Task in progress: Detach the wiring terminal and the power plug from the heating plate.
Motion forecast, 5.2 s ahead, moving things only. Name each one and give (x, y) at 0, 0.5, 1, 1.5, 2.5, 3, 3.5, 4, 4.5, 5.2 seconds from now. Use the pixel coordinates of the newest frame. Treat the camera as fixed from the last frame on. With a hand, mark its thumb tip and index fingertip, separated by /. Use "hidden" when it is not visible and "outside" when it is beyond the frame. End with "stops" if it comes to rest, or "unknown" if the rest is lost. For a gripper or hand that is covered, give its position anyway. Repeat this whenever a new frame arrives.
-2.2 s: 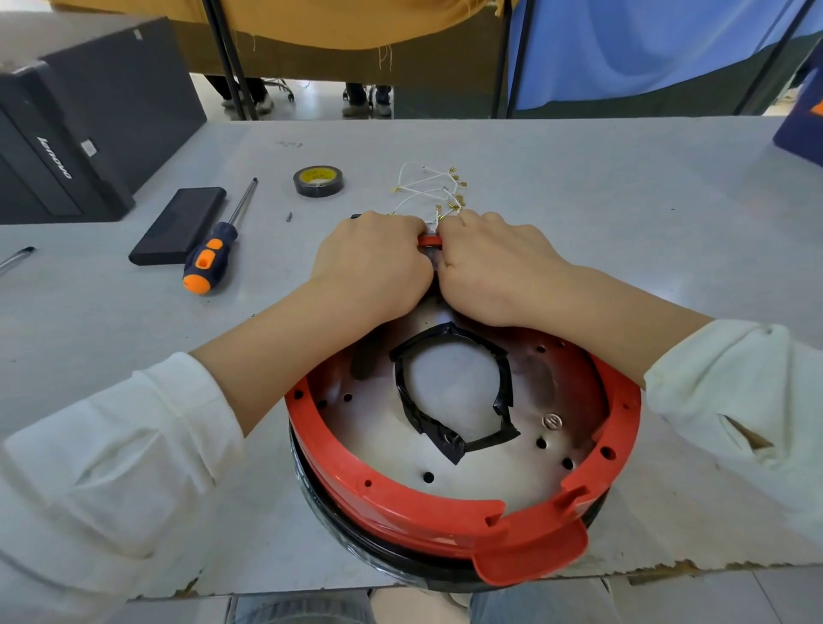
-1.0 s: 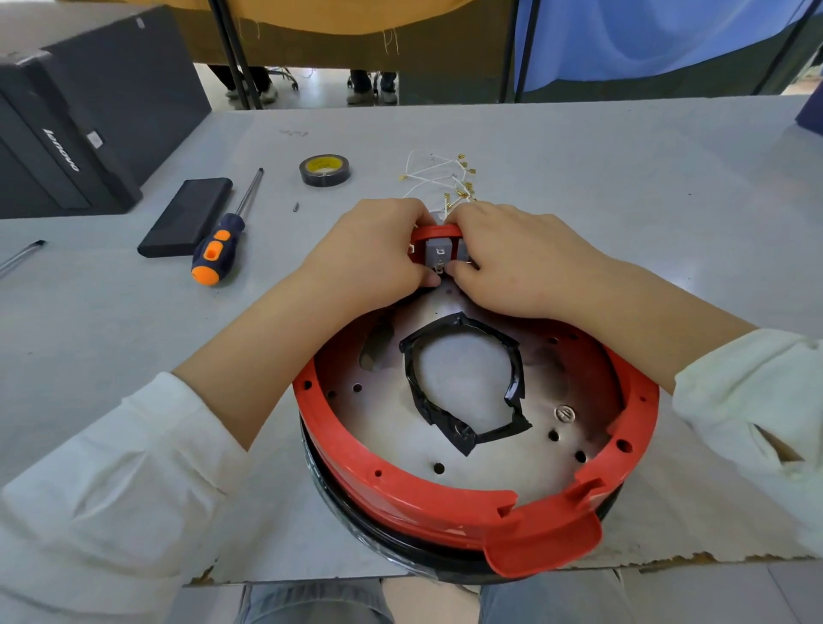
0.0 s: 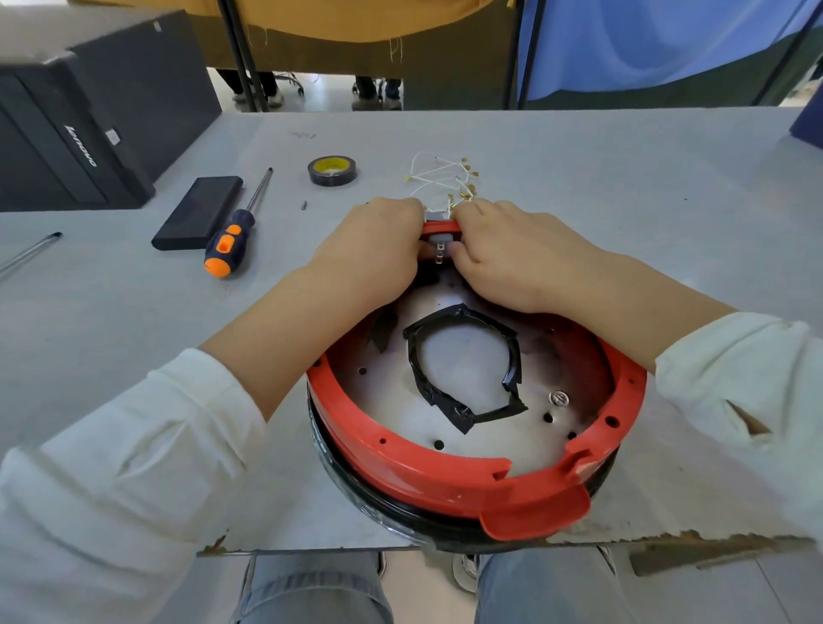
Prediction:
red-rimmed round metal heating plate: (469, 378) (471, 379) (470, 382) (470, 378) (470, 378) (469, 391) (462, 387) (476, 385) (475, 383) (477, 400)
small gray metal terminal: hidden (441, 215) (461, 187) (471, 194) (504, 211) stops
gray terminal block with metal bracket: (440, 243) (438, 243) (472, 249) (472, 249) (467, 245) (442, 255) (440, 247) (440, 247) (441, 245) (444, 252)
left hand: (410, 233)/(407, 228) (403, 233)/(407, 231) (439, 241)/(444, 205) (415, 240)/(415, 232) (398, 243)/(407, 228) (441, 275)/(408, 235) (416, 238)/(424, 225) (408, 247)/(410, 236) (419, 247)/(411, 243) (413, 258)/(410, 242)
right hand: (448, 235)/(459, 231) (449, 225)/(461, 225) (442, 193)/(451, 192) (458, 216)/(462, 207) (469, 256)/(467, 217) (452, 254)/(428, 212) (449, 234)/(437, 218) (444, 228)/(439, 222) (448, 239)/(447, 225) (447, 251)/(453, 239)

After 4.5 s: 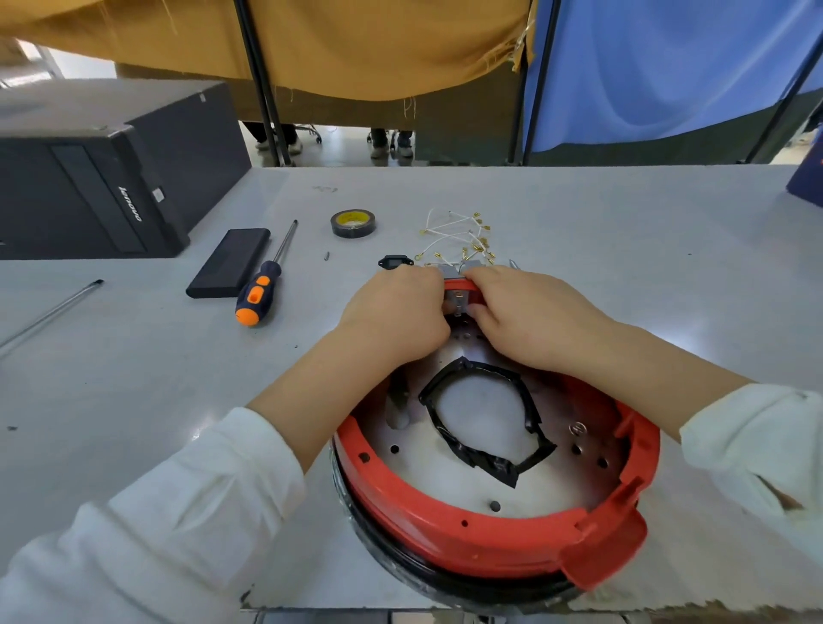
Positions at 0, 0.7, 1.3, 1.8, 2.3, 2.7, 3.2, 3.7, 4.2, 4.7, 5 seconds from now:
red-rimmed round metal heating plate: (491, 435) (493, 453) (488, 437) stops
right hand: (465, 295)/(463, 280) (464, 307)/(469, 294) (472, 305)/(469, 283) (469, 299)/(474, 289) (471, 301)/(475, 282) (476, 299)/(478, 277) (478, 301)/(476, 277) (474, 298)/(475, 288) (470, 299)/(457, 262) (476, 298)/(462, 272) (484, 298)/(455, 269)

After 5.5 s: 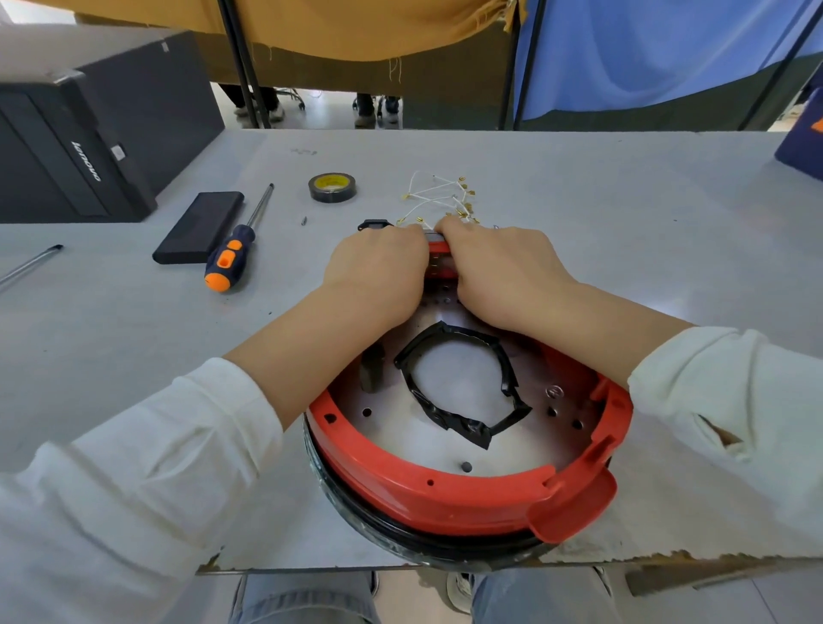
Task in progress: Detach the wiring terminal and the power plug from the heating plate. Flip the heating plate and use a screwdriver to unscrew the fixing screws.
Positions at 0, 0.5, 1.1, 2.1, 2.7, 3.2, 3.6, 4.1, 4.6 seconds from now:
red-rimmed round metal heating plate: (464, 399) (467, 400) (465, 399) (463, 399) (460, 393) (482, 358) (450, 307) (460, 314) (498, 285)
gray terminal block with metal bracket: (436, 241) (435, 233) (479, 195) (478, 235) hidden hidden hidden hidden hidden
left hand: (394, 257)/(402, 246) (400, 253)/(412, 228) (403, 257)/(414, 216) (406, 257)/(415, 254) (427, 254)/(409, 258) (354, 250)/(381, 180) (293, 244)/(311, 160) (314, 229)/(323, 149) (299, 106)/(361, 160)
right hand: (464, 261)/(447, 234) (432, 236)/(423, 215) (465, 190)/(479, 183) (478, 238)/(494, 272) (495, 241)/(505, 244) (504, 194)/(489, 155) (559, 221)/(536, 137) (576, 240)/(543, 160) (562, 163)/(579, 61)

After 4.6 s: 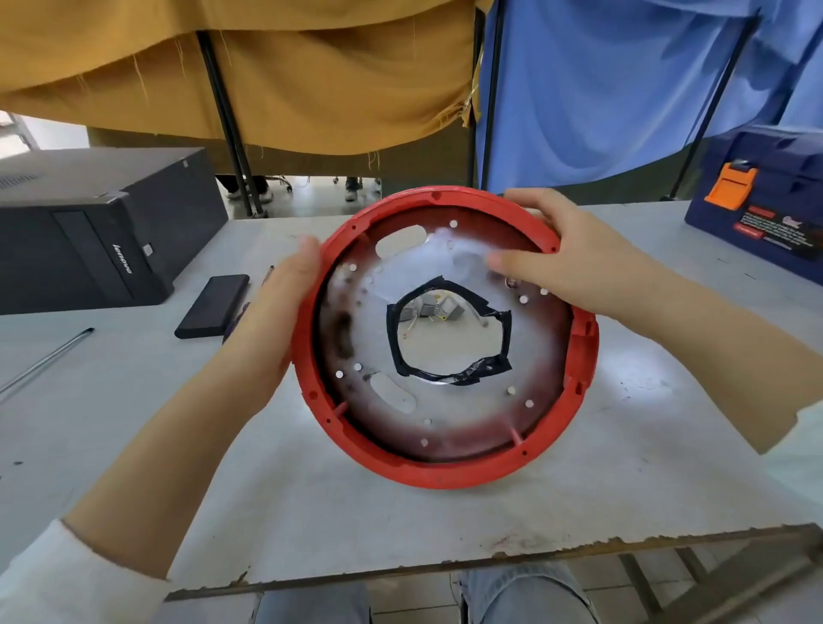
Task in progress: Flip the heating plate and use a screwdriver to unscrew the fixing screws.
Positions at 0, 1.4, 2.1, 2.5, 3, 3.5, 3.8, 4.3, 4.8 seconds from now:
red-rimmed round metal heating plate: (446, 337) (454, 403) (444, 394) stops
navy and orange screwdriver: (240, 315) (240, 315) (240, 315) (275, 299) (279, 301) (403, 282) (450, 299) (529, 75) hidden
left hand: (312, 232)/(352, 256) (325, 388)/(341, 323) (283, 318)/(287, 300) (259, 329)/(248, 309) (274, 316)/(260, 299) (402, 272)/(371, 238) (466, 264)/(429, 228) (357, 314)/(365, 300) (351, 321)/(379, 320)
right hand: (485, 255)/(490, 191) (538, 335)/(510, 307) (416, 363)/(399, 339) (412, 349)/(400, 343) (411, 351)/(402, 344) (419, 294)/(405, 230) (445, 281)/(426, 259) (422, 203)/(437, 233) (351, 240)/(368, 262)

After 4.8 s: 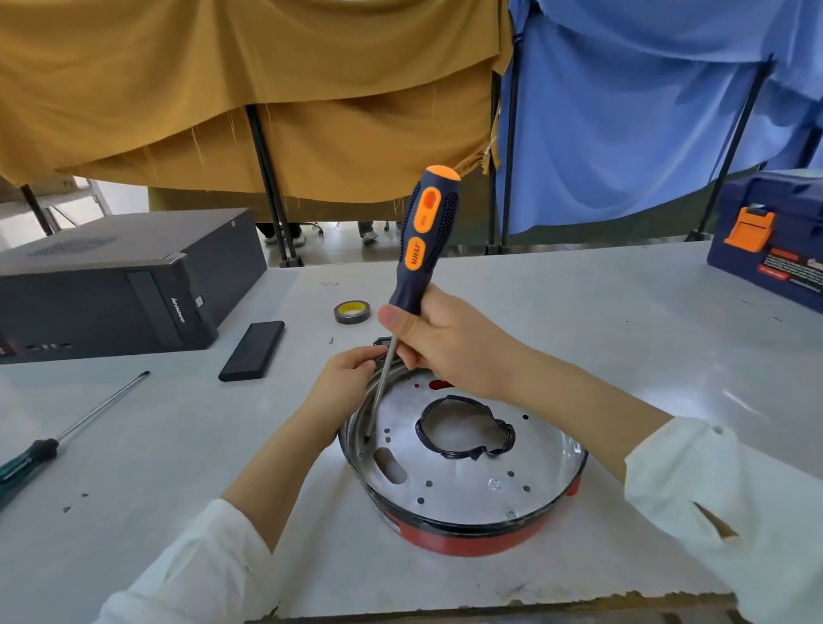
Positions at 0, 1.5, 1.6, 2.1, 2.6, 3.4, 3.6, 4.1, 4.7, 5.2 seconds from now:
navy and orange screwdriver: (408, 296) (383, 301) (380, 299) (380, 298) (367, 300) (377, 299) (371, 300) (343, 302) (356, 297) (365, 300)
left hand: (375, 368)/(400, 367) (381, 355)/(395, 368) (381, 357)/(391, 371) (383, 357)/(392, 369) (379, 357)/(393, 366) (371, 381)/(389, 387) (374, 381)/(387, 394) (354, 353)/(371, 380) (357, 329)/(365, 383) (360, 338)/(378, 374)
right hand: (374, 304)/(388, 322) (351, 310)/(368, 319) (349, 311)/(363, 319) (353, 307)/(369, 305) (348, 310)/(393, 326) (363, 316)/(387, 326) (359, 317)/(381, 332) (334, 330)/(347, 339) (312, 231)/(332, 238) (324, 239)/(348, 243)

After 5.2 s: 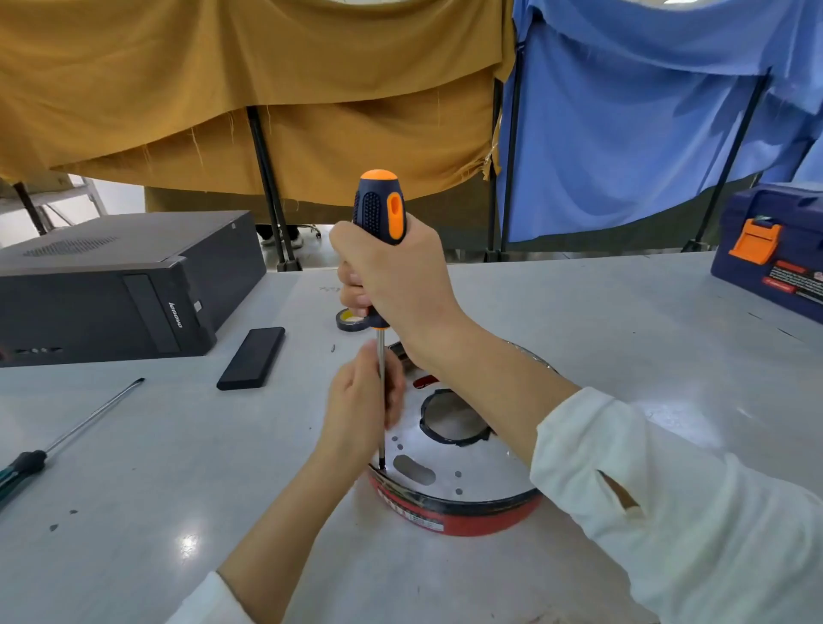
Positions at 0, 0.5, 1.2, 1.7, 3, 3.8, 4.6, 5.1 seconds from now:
red-rimmed round metal heating plate: (457, 435) (464, 439) (473, 448) (473, 451) stops
left hand: (369, 350)/(389, 389) (371, 403)/(381, 382) (380, 391)/(389, 378) (370, 394)/(387, 379) (368, 399)/(391, 380) (378, 402)/(378, 402) (373, 396)/(383, 390) (378, 402)/(389, 377)
right hand: (337, 248)/(364, 254) (318, 251)/(351, 254) (331, 253)/(352, 245) (310, 239)/(352, 261) (309, 232)/(356, 258) (321, 241)/(352, 258) (319, 248)/(345, 256) (345, 232)/(354, 233)

